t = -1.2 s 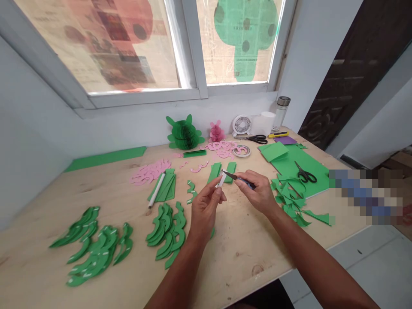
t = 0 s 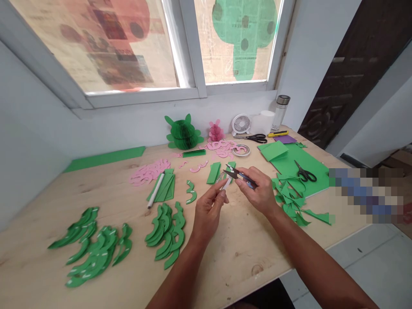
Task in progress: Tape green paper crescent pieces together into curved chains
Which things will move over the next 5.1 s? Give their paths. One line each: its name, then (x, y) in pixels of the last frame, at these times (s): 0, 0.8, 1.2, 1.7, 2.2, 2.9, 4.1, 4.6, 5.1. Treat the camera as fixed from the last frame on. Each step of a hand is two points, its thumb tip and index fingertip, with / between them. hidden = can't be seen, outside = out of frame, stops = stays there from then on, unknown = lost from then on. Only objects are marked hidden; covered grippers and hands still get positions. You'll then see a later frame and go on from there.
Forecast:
white tape roll: (226, 185) (224, 185) (221, 183) (220, 184) (220, 184) (220, 183) (222, 181) (228, 192) (237, 194)
left hand: (226, 193)/(227, 179) (225, 191)/(225, 178) (223, 191)/(222, 177) (222, 190)/(221, 178) (222, 190)/(221, 177) (223, 190)/(221, 177) (223, 191)/(223, 177) (235, 206)/(245, 208) (246, 210)/(252, 209)

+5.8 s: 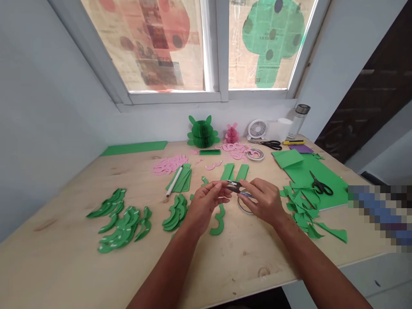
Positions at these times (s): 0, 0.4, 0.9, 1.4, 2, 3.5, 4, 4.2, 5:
blue-handled thread snips: (241, 190) (234, 193) (233, 196) (232, 197) (233, 199) (239, 198) (246, 197) (246, 197) (241, 198)
left hand: (223, 185)/(229, 184) (221, 186)/(223, 189) (220, 188)/(221, 193) (220, 189)/(220, 195) (217, 189)/(218, 194) (223, 191)/(224, 196) (228, 195)/(228, 200) stops
right hand: (241, 194)/(240, 183) (237, 197)/(235, 186) (236, 200)/(233, 189) (235, 202)/(232, 192) (235, 203)/(232, 193) (237, 197)/(234, 194) (235, 199)/(233, 199) (235, 199)/(234, 201) (239, 199)/(239, 201)

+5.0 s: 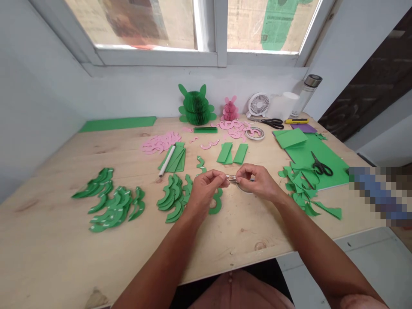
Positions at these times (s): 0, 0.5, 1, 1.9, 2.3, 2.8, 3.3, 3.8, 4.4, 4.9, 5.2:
blue-handled thread snips: (240, 179) (239, 180) (238, 180) (236, 182) (236, 182) (238, 182) (239, 183) (238, 181) (246, 187) (253, 192) (253, 192)
left hand: (227, 176)/(226, 180) (227, 175)/(225, 179) (225, 173)/(224, 175) (235, 182)/(227, 168) (233, 182)/(226, 168) (232, 181)/(224, 166) (213, 168)/(207, 158) (214, 169)/(209, 158) (214, 201)/(210, 184) (214, 213)/(214, 191) (215, 215)/(215, 192)
right hand: (238, 180)/(238, 182) (240, 182)/(240, 184) (239, 177)/(238, 179) (237, 178)/(235, 179) (238, 178)/(236, 178) (245, 172)/(241, 171) (241, 175)/(237, 174) (236, 181)/(233, 180) (240, 186)/(227, 174) (232, 190)/(219, 176) (232, 193)/(220, 176)

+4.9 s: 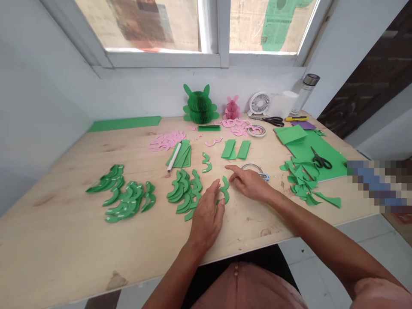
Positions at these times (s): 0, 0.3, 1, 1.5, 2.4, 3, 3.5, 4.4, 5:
green paper double-crescent piece: (225, 190) (225, 190) (225, 192) (226, 186) (220, 184) (218, 184) (221, 185) (223, 192) (221, 191)
left hand: (221, 202)/(220, 182) (222, 203)/(222, 183) (219, 202)/(218, 183) (226, 210)/(227, 191) (221, 205)/(228, 191) (221, 206)/(228, 191) (225, 209)/(230, 189) (220, 203)/(222, 186) (218, 201)/(218, 184)
right hand: (237, 182)/(224, 169) (236, 185)/(225, 169) (232, 190)/(225, 168) (231, 188)/(225, 168) (231, 188)/(225, 167) (233, 183)/(229, 169) (235, 179)/(234, 174) (235, 182)/(232, 179) (232, 186)/(230, 185)

